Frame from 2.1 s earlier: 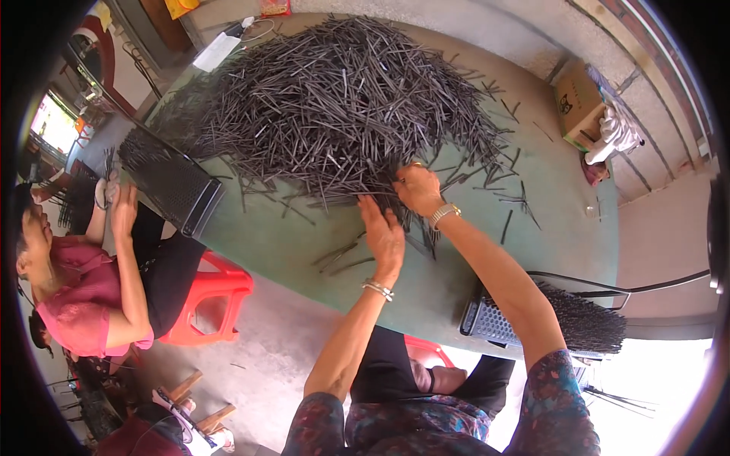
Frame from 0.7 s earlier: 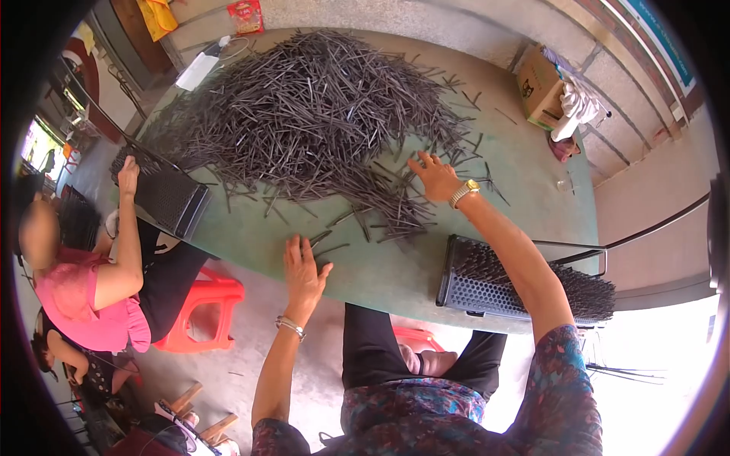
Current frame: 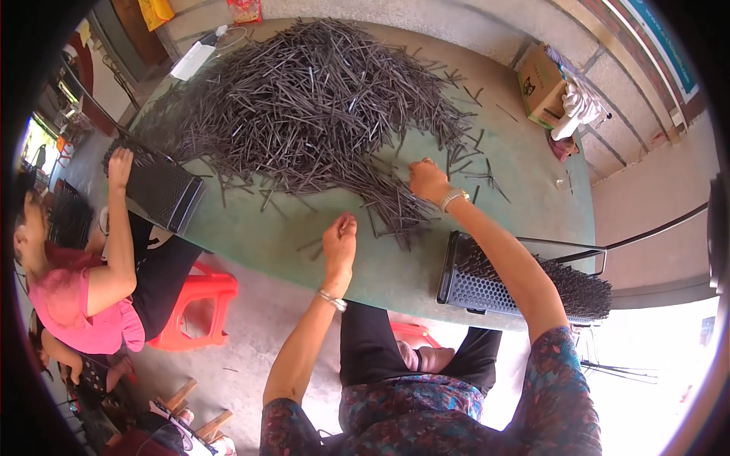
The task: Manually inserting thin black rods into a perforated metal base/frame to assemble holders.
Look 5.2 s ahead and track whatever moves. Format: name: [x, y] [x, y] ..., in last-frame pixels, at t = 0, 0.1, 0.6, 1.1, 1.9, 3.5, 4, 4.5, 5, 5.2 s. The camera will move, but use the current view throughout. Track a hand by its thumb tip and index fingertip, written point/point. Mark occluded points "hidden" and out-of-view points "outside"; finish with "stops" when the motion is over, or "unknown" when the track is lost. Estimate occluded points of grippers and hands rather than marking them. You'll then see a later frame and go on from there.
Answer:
bundle of thin black rods: [396, 204] [396, 204] [396, 197] [391, 196] [401, 188] [382, 187] [389, 198] [381, 196] stops
left hand: [354, 219]/[353, 211] [354, 221]/[357, 217] [390, 183]/[394, 193] [392, 174]/[397, 181] [383, 156]/[387, 160] [408, 182]/[401, 192] [373, 163]/[389, 165] [351, 170]/[377, 174] [384, 170]/[393, 175] [380, 174]/[389, 180]
right hand: [413, 177]/[412, 174] [414, 182]/[413, 178] [402, 193]/[403, 185] [400, 203]/[396, 194] [433, 189]/[427, 201] [415, 113]/[402, 124] [377, 156]/[386, 164] [382, 175]/[385, 170] [395, 194]/[397, 187] [394, 196]/[397, 194]

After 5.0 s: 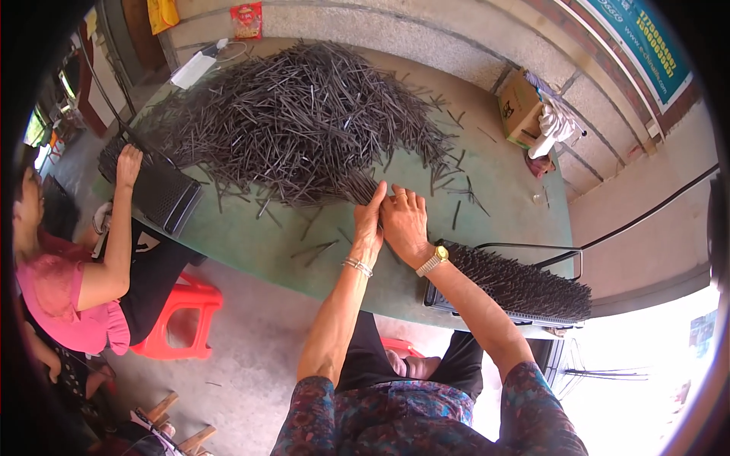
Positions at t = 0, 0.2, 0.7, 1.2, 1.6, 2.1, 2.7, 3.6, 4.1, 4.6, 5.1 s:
bundle of thin black rods: [372, 199] [375, 203] [373, 206] [379, 195] [383, 198] [380, 176] [371, 189] [381, 206] [357, 205] [363, 231] [364, 238]
left hand: [379, 182]/[386, 189] [375, 187]/[382, 193] [380, 188]/[382, 201] [389, 202]/[386, 201] [394, 212]/[378, 194] [395, 192]/[378, 176] [383, 194]/[367, 180] [374, 177]/[380, 183] [364, 182]/[365, 191] [371, 212]/[374, 219] [374, 218]/[377, 223]
right hand: [388, 205]/[390, 199] [387, 207]/[389, 205] [386, 187]/[384, 207] [353, 196]/[379, 180] [373, 192]/[377, 197] [367, 164]/[374, 166] [373, 164]/[366, 173] [378, 179]/[385, 175] [376, 241]/[403, 219] [392, 227]/[395, 219] [385, 234]/[393, 216]

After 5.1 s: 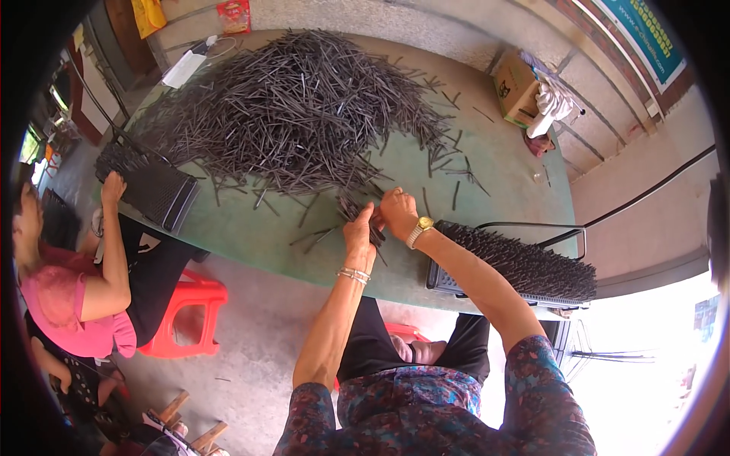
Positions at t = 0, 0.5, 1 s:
right hand: [383, 217]/[390, 199] [387, 206]/[391, 200] [390, 204]/[396, 197]

